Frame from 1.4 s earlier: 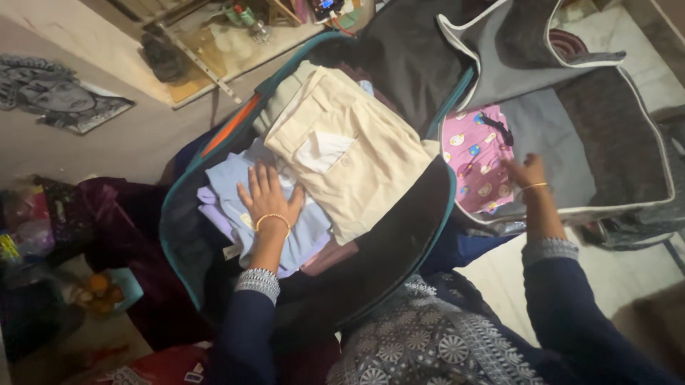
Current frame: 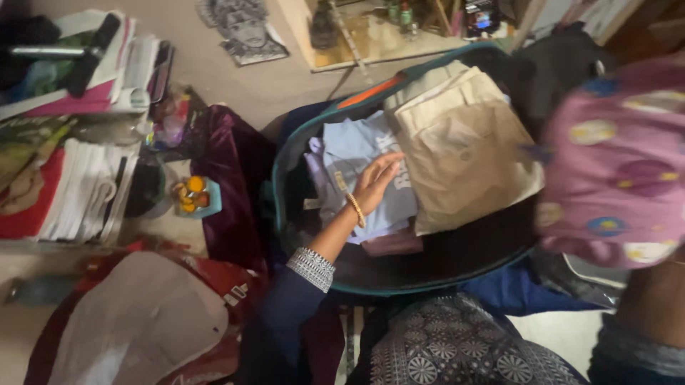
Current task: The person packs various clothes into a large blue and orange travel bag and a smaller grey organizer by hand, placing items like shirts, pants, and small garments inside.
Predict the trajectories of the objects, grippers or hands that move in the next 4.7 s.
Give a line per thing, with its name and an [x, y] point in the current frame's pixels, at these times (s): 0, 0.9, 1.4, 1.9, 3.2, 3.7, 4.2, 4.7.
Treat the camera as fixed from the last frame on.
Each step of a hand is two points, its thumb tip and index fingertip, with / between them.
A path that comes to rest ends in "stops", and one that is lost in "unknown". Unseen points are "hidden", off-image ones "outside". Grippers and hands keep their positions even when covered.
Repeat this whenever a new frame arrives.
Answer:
pink patterned garment: [615, 166] [361, 166] [356, 172] [359, 171] [405, 146] stops
blue and orange travel bag: [412, 182] [412, 182] [412, 182] [412, 182] [414, 189] [422, 185] [386, 184] [372, 179]
grey fabric organizer: [634, 204] [634, 204] [634, 204] [634, 204] [634, 204] [634, 204] [634, 204] [683, 203]
left hand: [394, 165]/[401, 155] [340, 149]/[319, 135] [362, 164]/[353, 134] [359, 165]/[352, 135] [269, 200]/[262, 201] [263, 177]/[261, 186] [230, 164]/[222, 176] [269, 176]/[256, 178]
right hand: [657, 170]/[645, 161] [392, 169]/[409, 154] [361, 170]/[360, 141] [364, 169]/[364, 140] [539, 193]/[555, 180] [560, 187]/[564, 180] [511, 200]/[514, 189] [556, 193]/[554, 188]

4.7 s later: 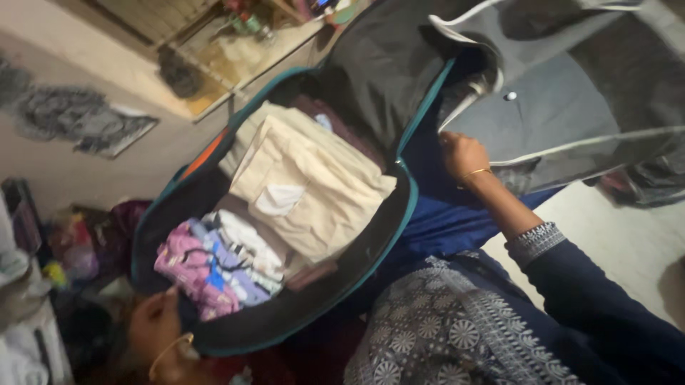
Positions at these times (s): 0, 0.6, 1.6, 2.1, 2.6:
pink patterned garment: [195, 269] [168, 301] [182, 277] [186, 269] [193, 260]
blue and orange travel bag: [284, 219] [298, 208] [298, 208] [298, 208] [281, 221]
grey fabric organizer: [557, 102] [466, 153] stops
stack of folded light blue, lilac and white clothes: [241, 260] [241, 260] [173, 285] [190, 266] [228, 262]
left hand: [173, 291]/[165, 296] [212, 269]/[183, 276] [156, 276]/[193, 265] [155, 261]/[170, 251] [149, 258]/[169, 244]
right hand: [449, 144]/[447, 137] [428, 165]/[427, 149] [245, 236]/[241, 249] [233, 245]/[229, 261] [377, 245]/[353, 239]

